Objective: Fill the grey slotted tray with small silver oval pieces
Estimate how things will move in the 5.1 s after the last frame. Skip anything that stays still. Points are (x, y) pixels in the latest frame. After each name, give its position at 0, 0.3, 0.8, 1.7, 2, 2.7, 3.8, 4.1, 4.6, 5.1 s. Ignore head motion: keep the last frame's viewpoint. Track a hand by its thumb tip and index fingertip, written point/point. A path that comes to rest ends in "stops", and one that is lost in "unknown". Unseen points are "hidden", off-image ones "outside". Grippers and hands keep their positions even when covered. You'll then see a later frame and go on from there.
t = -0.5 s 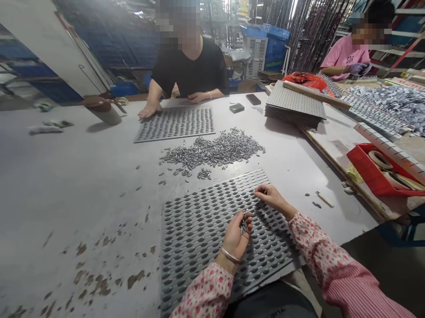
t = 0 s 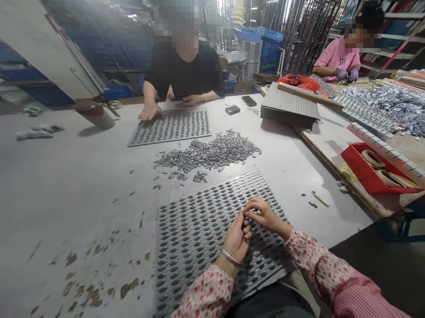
small silver oval piece: (243, 212) (243, 212) (258, 187) hidden hidden hidden hidden hidden hidden hidden
small silver oval piece: hidden hidden hidden (243, 213) (252, 197) (263, 185) hidden hidden hidden hidden
small silver oval piece: hidden hidden hidden hidden hidden hidden hidden (241, 210) (252, 187) (250, 189)
right hand: (246, 214)/(244, 213) (248, 210)/(247, 209) (260, 187)/(258, 188) (245, 215)/(244, 213) (253, 197)/(251, 198) (265, 184)/(264, 185) (244, 190)/(247, 191) (242, 207)/(242, 208) (252, 187)/(252, 189) (250, 188)/(251, 189)

